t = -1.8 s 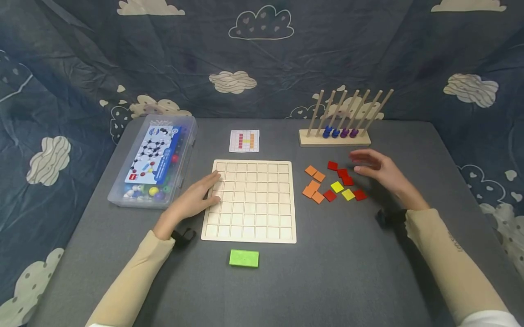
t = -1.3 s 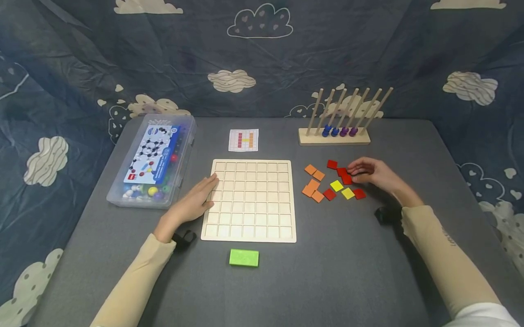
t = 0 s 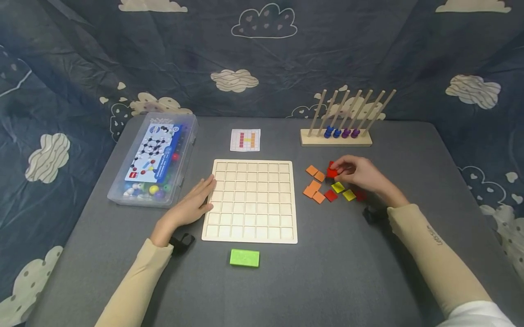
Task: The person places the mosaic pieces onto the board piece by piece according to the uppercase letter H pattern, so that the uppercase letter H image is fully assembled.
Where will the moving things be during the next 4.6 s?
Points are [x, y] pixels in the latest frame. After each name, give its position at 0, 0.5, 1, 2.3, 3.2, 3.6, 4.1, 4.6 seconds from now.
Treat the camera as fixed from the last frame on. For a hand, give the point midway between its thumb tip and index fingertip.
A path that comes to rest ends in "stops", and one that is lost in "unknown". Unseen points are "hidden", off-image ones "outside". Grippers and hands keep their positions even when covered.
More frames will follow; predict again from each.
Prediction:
red square tile: [332, 174] [275, 170] [242, 176] stops
red square tile: [332, 164] [332, 164] [332, 164] [332, 164] [334, 165] [333, 166] [324, 162] [276, 169]
right hand: [340, 174] [282, 171] [251, 176] [342, 157] [341, 164] [339, 165] [332, 159] [284, 166]

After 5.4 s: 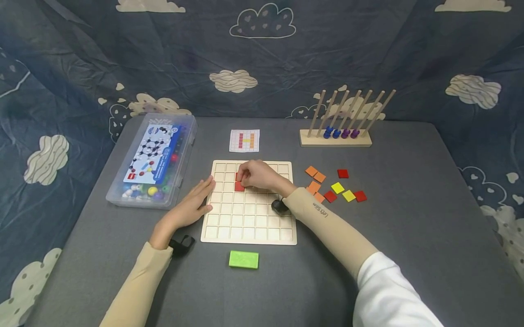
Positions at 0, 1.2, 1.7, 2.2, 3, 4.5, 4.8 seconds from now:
red square tile: [343, 174] [343, 174] [343, 174] [342, 173] [343, 174] [240, 195] [239, 196]
right hand: [249, 183] [335, 160] [356, 164] [351, 169] [350, 170] [251, 190] [250, 191]

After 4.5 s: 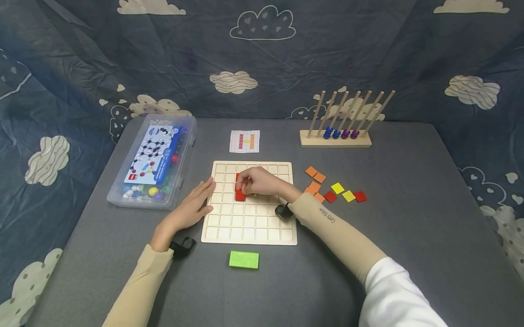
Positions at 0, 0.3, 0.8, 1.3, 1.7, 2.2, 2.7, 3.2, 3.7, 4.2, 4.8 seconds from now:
red square tile: [360, 196] [360, 196] [360, 196] [360, 196] [360, 196] [360, 196] [360, 196] [361, 196] [355, 194] [303, 195] [249, 203]
right hand: [251, 191] [250, 192] [260, 186] [314, 173] [359, 172] [372, 179] [368, 190] [368, 194] [360, 188] [308, 189] [258, 197]

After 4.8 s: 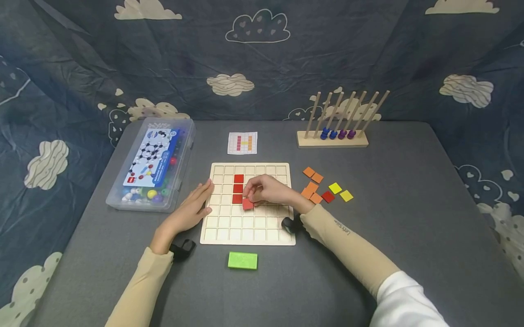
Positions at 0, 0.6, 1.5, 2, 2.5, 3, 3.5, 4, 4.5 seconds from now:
red square tile: [247, 204] [237, 210] stops
red square tile: [327, 197] [327, 197] [327, 197] [327, 197] [327, 197] [327, 196] [329, 195] [306, 198] [261, 209]
right hand: [256, 198] [247, 203] [311, 183] [340, 180] [336, 190] [334, 194] [334, 193] [313, 194] [270, 205]

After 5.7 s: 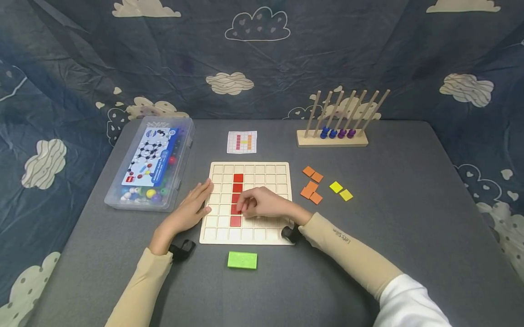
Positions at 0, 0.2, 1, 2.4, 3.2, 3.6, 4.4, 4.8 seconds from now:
yellow square tile: [336, 187] [336, 187] [336, 187] [337, 187] [298, 184] [262, 190] [249, 198] [248, 198]
right hand: [251, 212] [265, 204] [343, 177] [343, 185] [306, 181] [270, 186] [259, 193] [278, 185]

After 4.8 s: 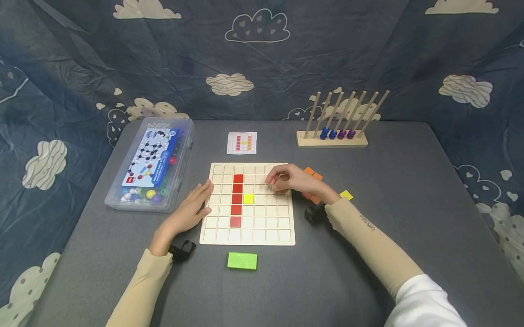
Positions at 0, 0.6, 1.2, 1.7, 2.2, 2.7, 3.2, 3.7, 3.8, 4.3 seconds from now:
yellow square tile: [346, 194] [346, 194] [346, 194] [345, 196] [348, 196] [323, 189] [277, 193] [261, 197] stops
right hand: [278, 186] [336, 178] [353, 187] [352, 193] [352, 194] [329, 186] [284, 189] [268, 194] stops

